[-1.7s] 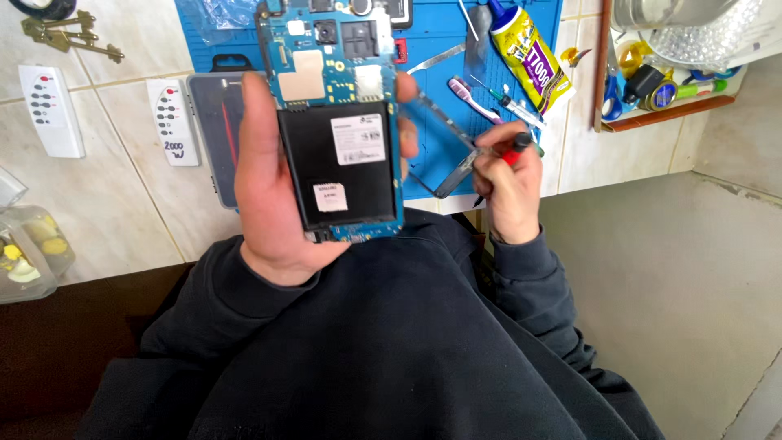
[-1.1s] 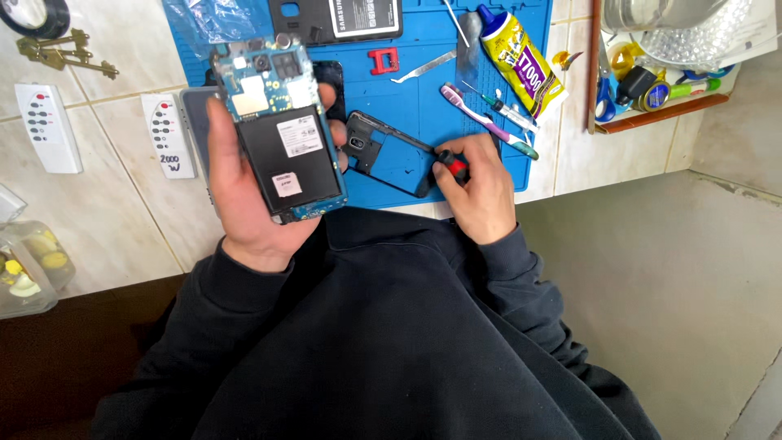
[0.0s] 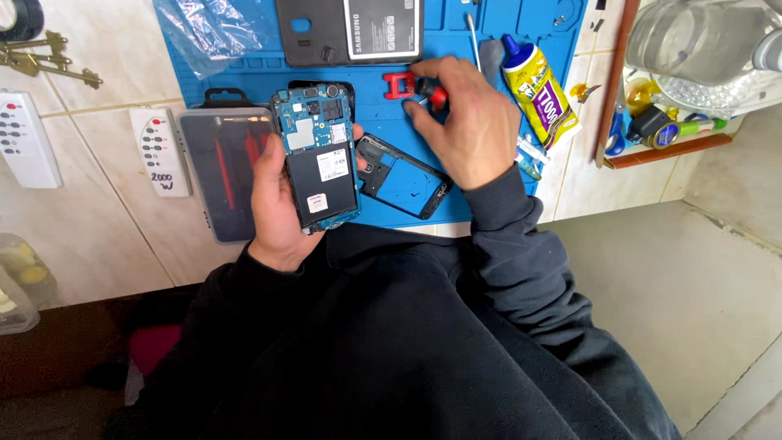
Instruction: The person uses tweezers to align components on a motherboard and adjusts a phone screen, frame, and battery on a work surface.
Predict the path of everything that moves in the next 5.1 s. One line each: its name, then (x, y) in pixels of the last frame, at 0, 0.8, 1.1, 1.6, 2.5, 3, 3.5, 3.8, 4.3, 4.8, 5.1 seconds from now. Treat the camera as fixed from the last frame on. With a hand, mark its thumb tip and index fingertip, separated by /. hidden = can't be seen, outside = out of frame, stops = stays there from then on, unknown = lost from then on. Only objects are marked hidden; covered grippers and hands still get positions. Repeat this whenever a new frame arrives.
phone body with blue motherboard: (318, 156) (332, 153) (360, 144) (412, 120) (368, 111) (356, 109) (353, 114) (356, 126) (360, 146) stops
red and black screwdriver: (434, 95) (512, 174) (510, 156) (507, 174) (447, 153) (435, 166) stops
red magnetizer block: (398, 86) (438, 180) (448, 141) (438, 163) (391, 148) (391, 147) (390, 147) (392, 158) (397, 178) stops
metal tweezers: (446, 91) (446, 91) (446, 91) (446, 91) (446, 91) (428, 100) (419, 109) (464, 93) (450, 166) stops
left hand: (272, 138)/(332, 112) (292, 135)/(350, 113) (328, 130)/(343, 106) (424, 186)/(434, 140) (396, 169)/(391, 125) (388, 163)/(391, 130) (388, 164)/(389, 133) (392, 176)/(393, 144) (403, 194)/(405, 158) (402, 201)/(401, 164) (400, 200)/(399, 163)
right hand: (409, 101)/(418, 72) (440, 196)/(462, 154) (445, 157)/(476, 133) (441, 177)/(461, 150) (438, 157)/(439, 143) (438, 103)/(448, 90) (425, 108)/(441, 99) (476, 112)/(481, 116) (446, 178)/(446, 166) stops

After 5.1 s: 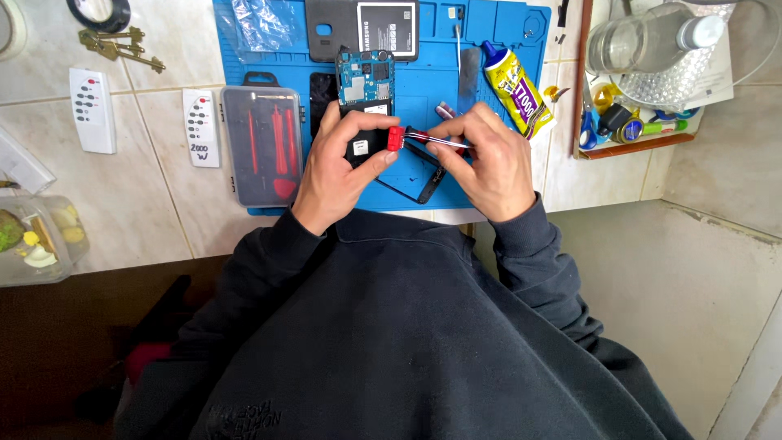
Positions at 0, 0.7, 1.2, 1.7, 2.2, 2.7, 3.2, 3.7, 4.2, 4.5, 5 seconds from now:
phone body with blue motherboard: (365, 104) (368, 106) (370, 106) (377, 106) (373, 106) (370, 107) (370, 107) (373, 107) (345, 94) (339, 91) (370, 101)
red magnetizer block: (395, 138) (393, 137) (392, 137) (392, 137) (396, 141) (395, 141) (394, 141) (396, 141) (369, 126) (363, 123) (389, 131)
metal tweezers: (437, 139) (439, 138) (436, 135) (436, 137) (438, 141) (437, 141) (439, 139) (440, 134) (452, 117) (441, 126) (433, 122)
left hand: (398, 153)/(396, 118) (399, 150)/(398, 114) (397, 153)/(395, 114) (392, 155)/(393, 118) (401, 158)/(397, 119) (399, 158)/(396, 119) (401, 160)/(397, 119) (400, 159)/(399, 119) (373, 140)/(367, 112) (367, 136)/(362, 106) (393, 149)/(391, 110)
right hand: (431, 143)/(433, 133) (436, 140)/(437, 133) (439, 138)/(436, 131) (434, 136)/(427, 130) (437, 143)/(436, 134) (435, 142)/(436, 133) (442, 143)/(439, 137) (457, 139)/(447, 133) (453, 125)/(454, 127) (422, 133)/(418, 123) (406, 131)/(400, 122)

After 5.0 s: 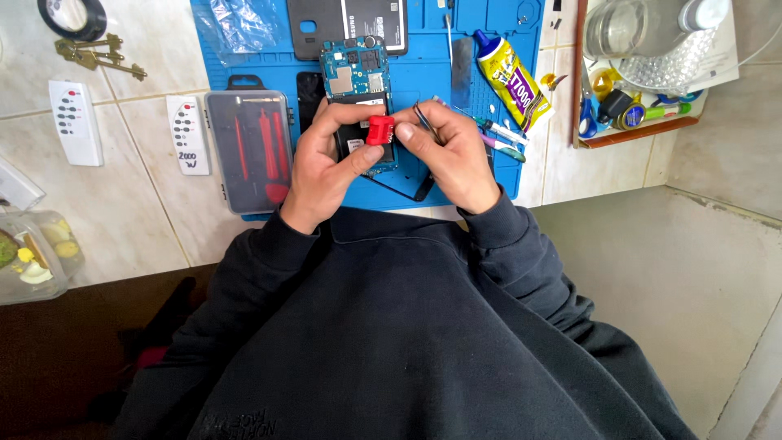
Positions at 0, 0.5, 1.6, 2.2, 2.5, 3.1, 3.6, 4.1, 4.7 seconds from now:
phone body with blue motherboard: (358, 99) (364, 96) (280, 83) (283, 83) (280, 84) (279, 86) (246, 77) (251, 82) (257, 80)
dark phone midframe: (406, 175) (406, 175) (365, 148) (389, 177) (412, 162) (424, 158) (400, 165) (432, 140) (418, 154)
red magnetizer block: (380, 130) (378, 127) (402, 89) stops
metal tweezers: (424, 120) (420, 128) (379, 140) (401, 178) (434, 163) (441, 148) (416, 165) (456, 144) (439, 161)
left hand: (384, 148)/(380, 108) (379, 142)/(377, 103) (301, 121)/(303, 89) (302, 120)/(303, 87) (297, 120)/(301, 87) (296, 121)/(299, 88) (259, 108)/(260, 68) (265, 113)/(264, 71) (271, 110)/(270, 71)
right hand: (398, 128)/(391, 119) (389, 152)/(395, 113) (358, 186)/(385, 125) (390, 203)/(400, 154) (411, 190)/(429, 134) (480, 140)/(400, 135) (399, 195)/(418, 141) (432, 168)/(463, 122) (418, 188)/(433, 131)

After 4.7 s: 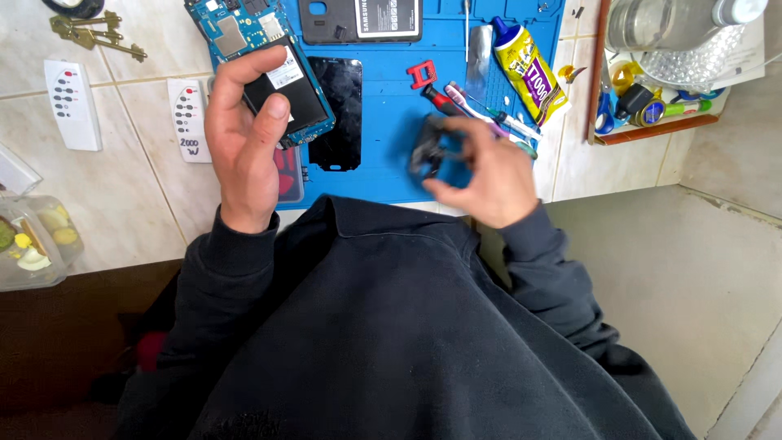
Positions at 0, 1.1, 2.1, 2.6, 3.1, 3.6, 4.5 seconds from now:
phone body with blue motherboard: (265, 64) (234, 68) (236, 67) (257, 70) stops
dark phone midframe: (437, 149) (389, 171) stops
metal tweezers: (450, 154) (351, 98) (399, 106) (525, 84) (441, 93) (364, 102) (373, 116)
black phone screen: (336, 114) (333, 114) (348, 111) (481, 76) (353, 119) (333, 101) (335, 101)
left hand: (280, 97)/(278, 55) (250, 102)/(252, 59) (254, 106)/(256, 62) (274, 105)/(275, 62) stops
right hand: (427, 181)/(444, 122) (337, 132)/(361, 56) (366, 112)/(383, 118) (505, 76)/(520, 104) (378, 117)/(385, 137) (353, 108)/(366, 128) (355, 119)/(376, 86)

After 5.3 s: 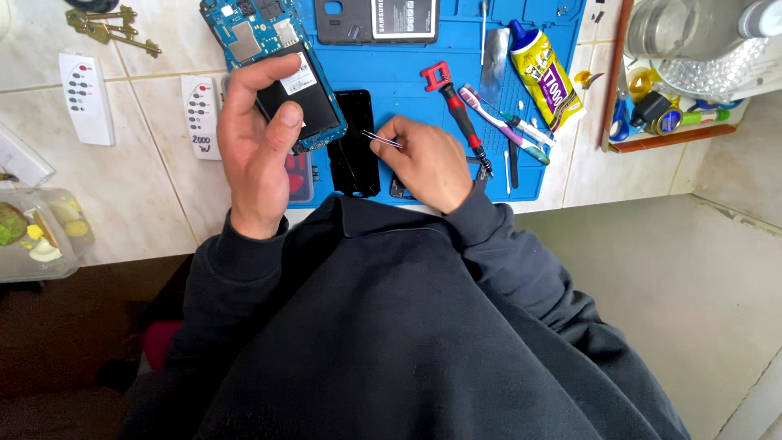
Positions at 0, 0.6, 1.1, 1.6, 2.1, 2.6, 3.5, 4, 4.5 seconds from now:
phone body with blue motherboard: (277, 68) (297, 73) (302, 81) (299, 80) (304, 72) (308, 73) (288, 66) (247, 73) (268, 73)
dark phone midframe: (401, 185) (429, 180) (439, 167) (507, 163) (426, 148) (407, 152) stops
red and black screwdriver: (466, 127) (466, 127) (466, 127) (466, 127) (466, 127) (481, 124) (468, 152) (451, 149) (451, 149)
metal tweezers: (382, 139) (443, 177) (452, 157) (507, 163) (436, 158) (493, 144) (489, 154) (469, 58) (432, 15)
left hand: (292, 106)/(292, 65) (311, 111)/(314, 69) (316, 119)/(318, 74) (314, 117)/(317, 74) (321, 112)/(320, 67) (323, 110)/(322, 69) (302, 103)/(299, 60) (267, 116)/(265, 75) (288, 116)/(289, 79)
right hand: (374, 144)/(382, 149) (423, 203)/(444, 154) (427, 200)/(457, 147) (546, 160)/(466, 149) (405, 175)/(448, 142) (478, 142)/(498, 138) (478, 164)/(489, 155) (438, 63)/(463, 54) (414, 52)/outside

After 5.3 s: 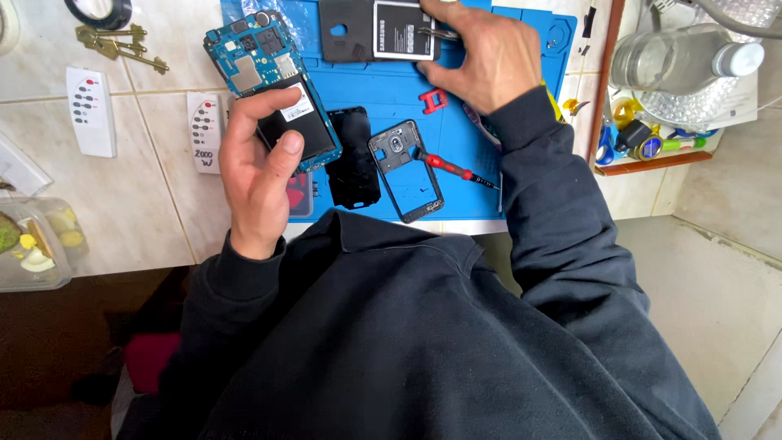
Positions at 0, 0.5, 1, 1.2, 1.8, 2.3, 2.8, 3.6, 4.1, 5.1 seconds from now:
phone body with blue motherboard: (274, 93) (269, 94) (306, 94) (313, 93) (302, 96) (288, 99) (290, 93) (300, 93) (302, 96) (318, 101)
red and black screwdriver: (455, 169) (455, 169) (461, 167) (488, 158) (478, 174) (478, 174) (478, 174) (478, 174) (478, 174) (530, 166)
metal tweezers: (441, 34) (467, 42) (474, 175) (493, 179) (511, 160) (477, 163) (443, 166) (541, 119) (479, 173) (519, 151)
purple and white toothbrush: (505, 145) (505, 145) (505, 145) (505, 145) (499, 146) (482, 156) (490, 156) stops
yellow T7000 glue tube: (555, 108) (555, 108) (555, 108) (555, 108) (555, 108) (555, 108) (555, 108) (538, 98) stops
left hand: (294, 133)/(293, 97) (287, 136)/(287, 99) (324, 137)/(323, 95) (330, 137)/(328, 94) (319, 136)/(316, 97) (306, 136)/(306, 95) (306, 136)/(304, 95) (316, 136)/(313, 96) (319, 137)/(316, 95) (333, 139)/(331, 103)
right hand: (423, 62)/outside (443, 52)/(458, 23) (463, 181)/(473, 171) (475, 185)/(493, 183) (498, 157)/(510, 155) (465, 175)/(479, 177) (428, 173)/(448, 168) (524, 111)/(557, 94) (461, 173)/(475, 179) (501, 145)/(509, 164)

